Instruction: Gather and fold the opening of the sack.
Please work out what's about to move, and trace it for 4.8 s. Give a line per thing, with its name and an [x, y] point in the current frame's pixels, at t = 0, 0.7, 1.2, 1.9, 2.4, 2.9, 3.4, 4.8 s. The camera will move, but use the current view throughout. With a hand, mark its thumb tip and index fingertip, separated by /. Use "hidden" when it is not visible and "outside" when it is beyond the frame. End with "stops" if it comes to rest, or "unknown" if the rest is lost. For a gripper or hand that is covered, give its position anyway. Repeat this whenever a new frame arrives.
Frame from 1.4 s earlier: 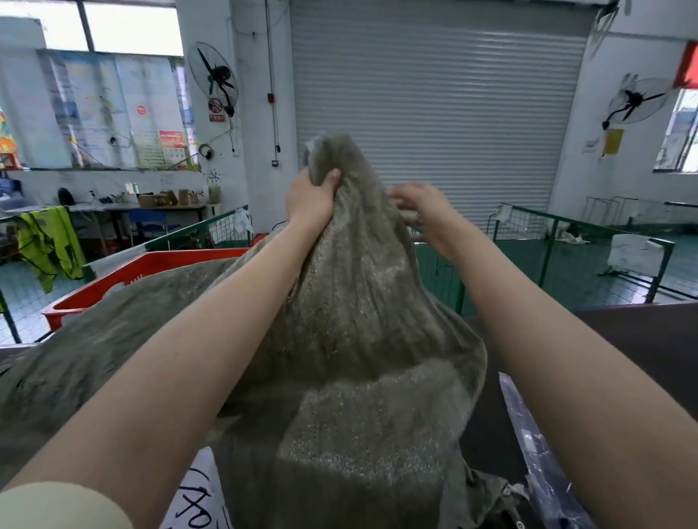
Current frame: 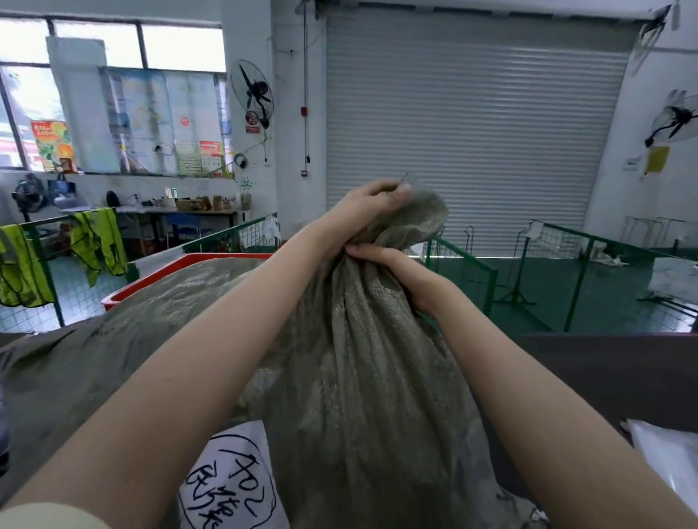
grey-green woven sack: [327, 382] [303, 392] [307, 394] [304, 404] [309, 398] [303, 406] [296, 402] [296, 409]
left hand: [410, 195]/[409, 195] [323, 247]/[322, 252] [368, 197]/[368, 186] [319, 244]/[301, 263] [293, 207]/[296, 209] [354, 213]/[344, 231] [288, 250]/[275, 261] [295, 323]/[254, 293]
right hand: [344, 257]/[332, 264] [354, 271]/[348, 259] [295, 262]/[289, 264] [331, 277]/[323, 268] [326, 280]/[318, 281] [292, 262]/[293, 248] [310, 285]/[302, 274] [301, 289]/[290, 290]

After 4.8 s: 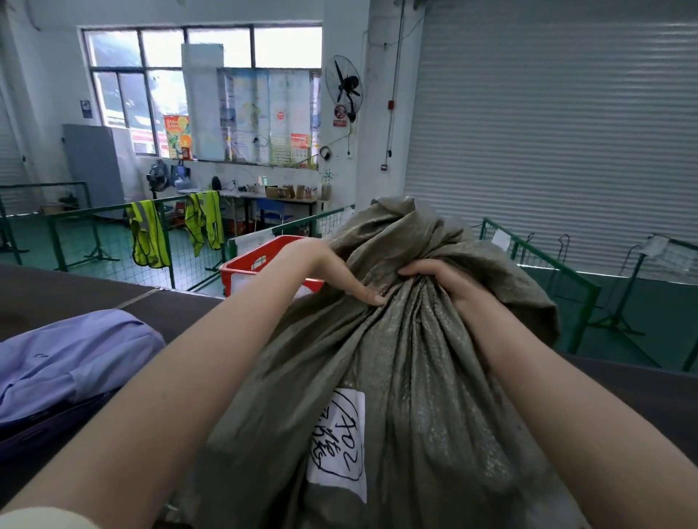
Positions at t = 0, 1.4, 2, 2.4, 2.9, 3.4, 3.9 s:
grey-green woven sack: [382, 387] [383, 417] [340, 395] [258, 409] [260, 423] [274, 440] [254, 440]
left hand: [391, 307]/[347, 275] [408, 286]/[415, 302] [427, 275]/[427, 287] [432, 363]/[429, 357] [436, 482]/[437, 490] outside outside
right hand: [395, 276]/[385, 276] [411, 314]/[420, 337] [412, 392]/[405, 389] [376, 463]/[371, 455] [538, 448]/[489, 428] [538, 521]/outside [470, 473]/[452, 447]

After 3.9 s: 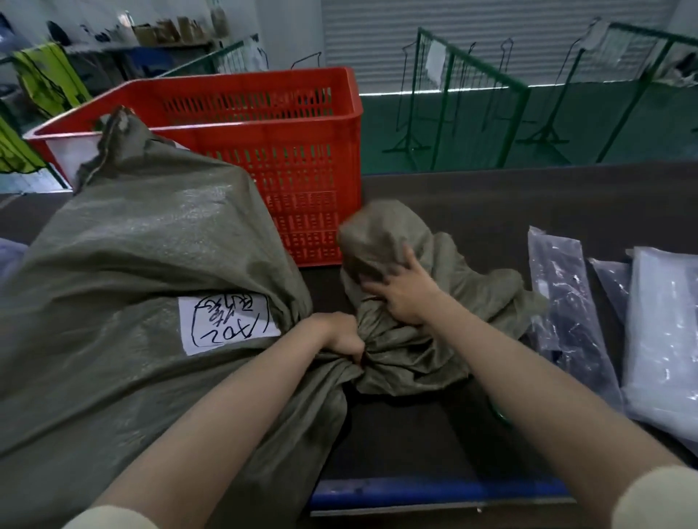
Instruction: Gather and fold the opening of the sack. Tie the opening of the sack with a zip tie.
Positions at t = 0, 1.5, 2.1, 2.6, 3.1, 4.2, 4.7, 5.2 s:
grey-green woven sack: [174, 322] [238, 314] [275, 321] [275, 321] [275, 321] [275, 321] [202, 328] [200, 324]
black zip tie: hidden hidden hidden hidden [552, 367] [469, 362] [442, 371] [415, 380]
left hand: [364, 363]/[363, 349] [519, 369]/[527, 339] [503, 377]/[515, 366] [526, 366]/[534, 366] [538, 365]/[534, 363] [457, 371]/[453, 368] [382, 392]/[372, 300] [371, 291]/[364, 284]
right hand: [384, 296]/[369, 278] [539, 335]/[528, 325] [578, 369]/[587, 374] [568, 370]/[563, 358] [547, 372]/[560, 380] [495, 349]/[492, 350] [431, 333]/[419, 336] [414, 352]/[410, 368]

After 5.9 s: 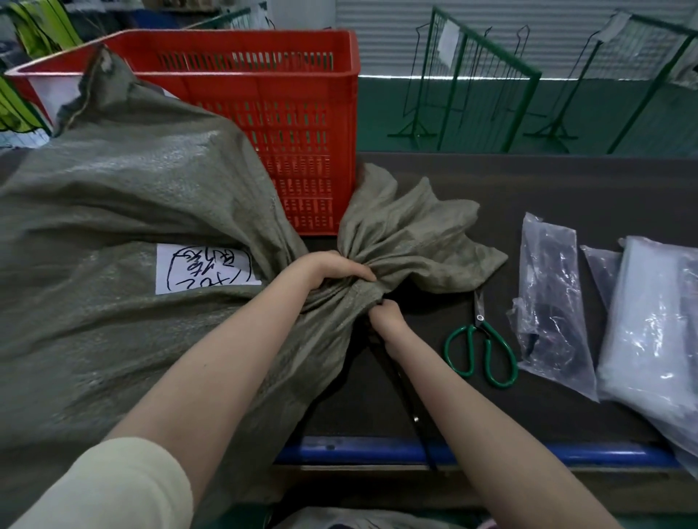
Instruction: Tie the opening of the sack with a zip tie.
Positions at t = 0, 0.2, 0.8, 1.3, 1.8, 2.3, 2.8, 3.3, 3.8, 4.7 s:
black zip tie: [393, 365] [384, 368] [376, 337] [335, 204] [350, 279] [362, 280] [358, 287] stops
left hand: [380, 275]/[357, 267] [380, 272]/[363, 281] [301, 226]/[301, 210] [330, 216]/[346, 216] [356, 240]/[364, 285] [355, 265]/[355, 282] [360, 274]/[362, 293] stops
right hand: [362, 304]/[352, 307] [355, 294]/[346, 298] [371, 342]/[375, 350] [353, 338]/[346, 327] [339, 307]/[331, 310] [359, 286]/[353, 307] [354, 293]/[351, 313] [353, 296]/[349, 316] [355, 299]/[354, 323] [357, 295]/[349, 308]

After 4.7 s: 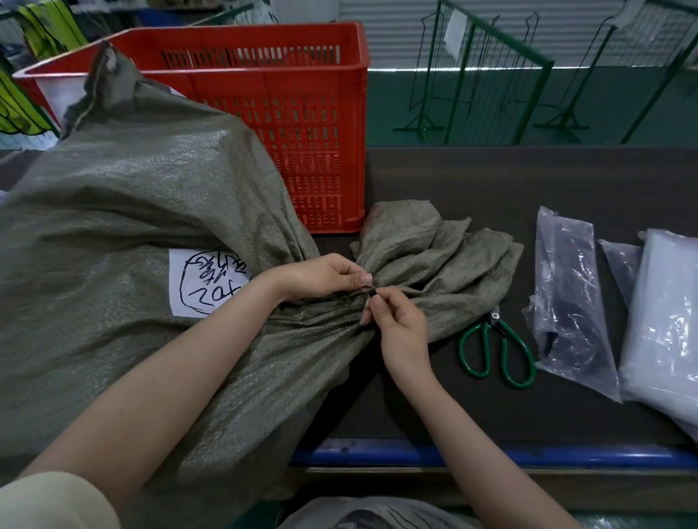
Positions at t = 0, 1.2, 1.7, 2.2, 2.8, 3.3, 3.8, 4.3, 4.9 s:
grey-green woven sack: [169, 284] [169, 284] [169, 284] [169, 284] [171, 282] [171, 280] [170, 282] [180, 281] [210, 292]
black zip tie: [371, 291] [366, 307] [357, 308] [355, 316] [346, 311] stops
left hand: [372, 276]/[371, 295] [363, 310]/[370, 300] [352, 312]/[357, 299] [344, 308]/[351, 302] [337, 314]/[346, 305] [336, 311]/[346, 306] [333, 313]/[340, 304] [333, 315]/[341, 308] [332, 315]/[347, 315]
right hand: [371, 295]/[363, 309] [368, 296]/[368, 317] [368, 311]/[369, 334] [374, 289]/[368, 325] [349, 315]/[356, 338] [340, 299]/[342, 329] [349, 293]/[354, 322] [351, 310]/[356, 332] [471, 351]/[507, 341]

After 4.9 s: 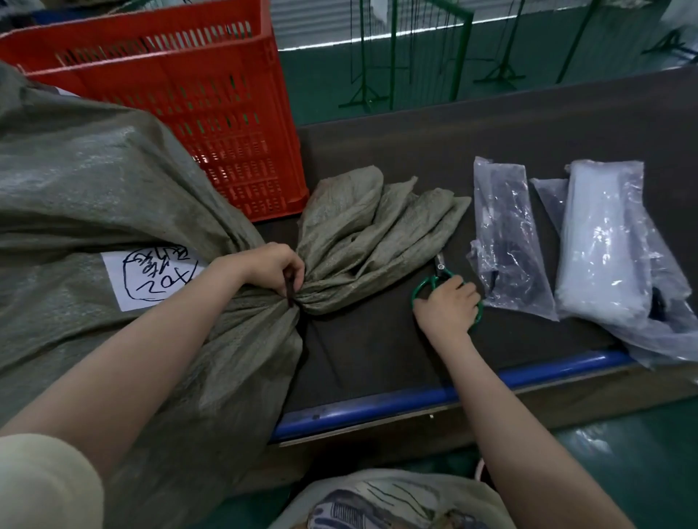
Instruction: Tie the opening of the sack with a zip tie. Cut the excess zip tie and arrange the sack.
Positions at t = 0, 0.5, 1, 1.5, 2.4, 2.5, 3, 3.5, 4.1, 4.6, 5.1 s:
grey-green woven sack: [125, 284] [125, 284] [125, 284] [125, 284] [125, 284] [125, 284] [125, 284] [125, 284] [125, 284] [125, 284] [7, 273]
black zip tie: [291, 289] [290, 272] [288, 275] [275, 258] [282, 254] [283, 253] [285, 254] [288, 279] stops
green-handled scissors: [445, 289] [437, 319] [455, 326] [389, 303] [338, 265] [337, 263] [332, 265] [401, 260] [467, 298] [445, 313] [454, 303]
black zip tie tail: hidden hidden hidden hidden hidden hidden hidden [316, 168] [442, 281] hidden hidden
left hand: [285, 296]/[297, 292] [297, 286]/[309, 278] [288, 273]/[300, 267] [287, 269]/[287, 262] [287, 247]/[267, 252] [288, 247]/[267, 251] [288, 241]/[271, 247] [337, 214]/[332, 229] [437, 321]/[425, 332] [399, 257]/[392, 264] [243, 263]/[238, 264]
right hand: [423, 304]/[455, 288] [439, 325]/[439, 333] [467, 339]/[474, 328] [374, 317]/[400, 300] [330, 278]/[350, 260] [327, 279]/[347, 259] [325, 277]/[362, 269] [393, 261]/[407, 268] [462, 301]/[475, 308] [420, 284]/[432, 293] [255, 301]/[280, 293]

